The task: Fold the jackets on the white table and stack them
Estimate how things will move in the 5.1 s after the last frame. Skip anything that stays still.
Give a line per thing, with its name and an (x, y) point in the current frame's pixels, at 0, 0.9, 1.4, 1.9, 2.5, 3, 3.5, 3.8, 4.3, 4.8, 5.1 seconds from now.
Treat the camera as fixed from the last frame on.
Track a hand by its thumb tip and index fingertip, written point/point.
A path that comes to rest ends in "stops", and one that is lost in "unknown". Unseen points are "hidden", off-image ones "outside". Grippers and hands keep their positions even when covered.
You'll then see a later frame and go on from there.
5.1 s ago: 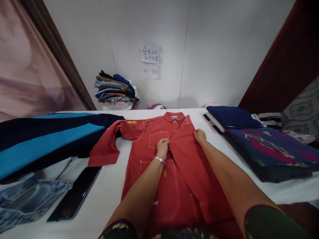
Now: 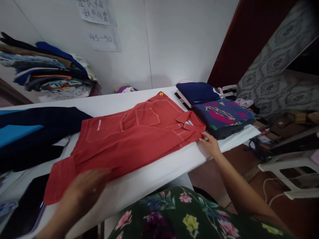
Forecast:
red collared jacket: (137, 138) (137, 137) (137, 141) (137, 141) (137, 141) (137, 141) (137, 141) (137, 141) (137, 141) (128, 142) (128, 143)
left hand: (103, 180)/(110, 173) (117, 166)/(119, 164) (118, 160)/(119, 151) (122, 158)/(119, 147) (97, 159)/(90, 151) (81, 156)/(75, 149) (114, 132)/(107, 129) stops
right hand: (199, 139)/(200, 135) (200, 132)/(195, 127) (178, 142)/(178, 131) (160, 139)/(158, 126) (156, 145)/(155, 135) (155, 145)/(154, 135) (154, 145)/(153, 135) (154, 128)/(153, 126) (142, 101)/(143, 102) (144, 109)/(148, 109) (145, 109)/(147, 109)

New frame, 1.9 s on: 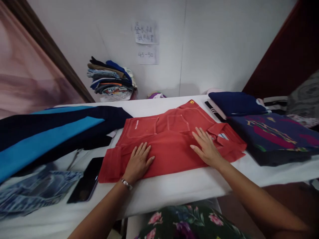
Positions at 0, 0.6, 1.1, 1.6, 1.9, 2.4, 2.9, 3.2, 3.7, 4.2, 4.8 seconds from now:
red collared jacket: (170, 145) (170, 145) (170, 145) (170, 145) (170, 145) (170, 145) (163, 144) (164, 145) (167, 145) (165, 145) (163, 143)
left hand: (153, 157)/(151, 146) (135, 153)/(130, 144) (125, 147)/(121, 140) (148, 131)/(143, 128) stops
right hand: (192, 146)/(190, 133) (185, 152)/(183, 141) (183, 151)/(182, 141) (183, 151)/(182, 141) (185, 134)/(183, 132) (174, 107)/(174, 107) (175, 114)/(178, 115) (176, 114)/(177, 115) (174, 113)/(175, 111) unknown

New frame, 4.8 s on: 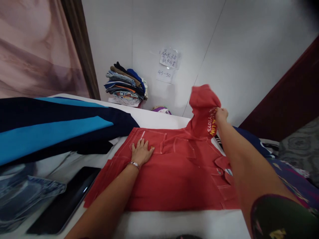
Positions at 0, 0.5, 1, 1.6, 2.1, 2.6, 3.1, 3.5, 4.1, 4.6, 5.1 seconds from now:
red collared jacket: (172, 167) (176, 167) (182, 168) (180, 166) (177, 169) (178, 166) stops
left hand: (153, 147)/(148, 141) (153, 144)/(148, 143) (152, 133)/(154, 129) (148, 132)/(147, 132) (146, 129)/(145, 130) (167, 144)/(165, 137) (167, 143)/(165, 137) (172, 143)/(169, 139) (168, 159)/(166, 151) (153, 157)/(148, 151) (149, 130)/(148, 130)
right hand: (216, 108)/(214, 110) (236, 153)/(237, 156) (242, 142)/(243, 144) (216, 103)/(215, 104) (185, 144)/(184, 139) (194, 141)/(195, 137) (198, 146)/(200, 141) (194, 156)/(193, 150) (219, 164)/(219, 156) (194, 164)/(192, 154) (162, 154)/(164, 146)

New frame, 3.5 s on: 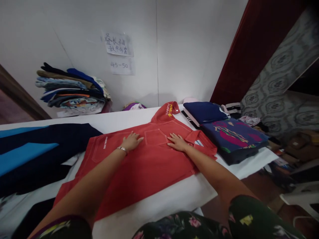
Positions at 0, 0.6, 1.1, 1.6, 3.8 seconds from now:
left hand: (143, 139)/(140, 136) (141, 156)/(138, 148) (124, 161)/(120, 156) (114, 135)/(115, 135) (137, 142)/(134, 136)
right hand: (167, 143)/(167, 137) (189, 140)/(190, 133) (165, 150)/(163, 142) (134, 153)/(136, 144) unknown

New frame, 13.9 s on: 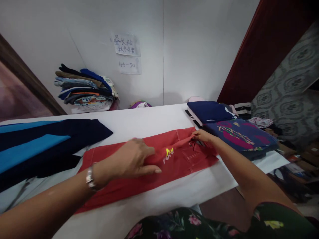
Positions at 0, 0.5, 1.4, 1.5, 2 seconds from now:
left hand: (157, 172)/(148, 165) (113, 150)/(105, 157) (137, 166)/(138, 157) (147, 173)/(151, 163) (139, 173)/(143, 175)
right hand: (191, 139)/(192, 140) (186, 132)/(187, 133) (173, 144)/(170, 141) stops

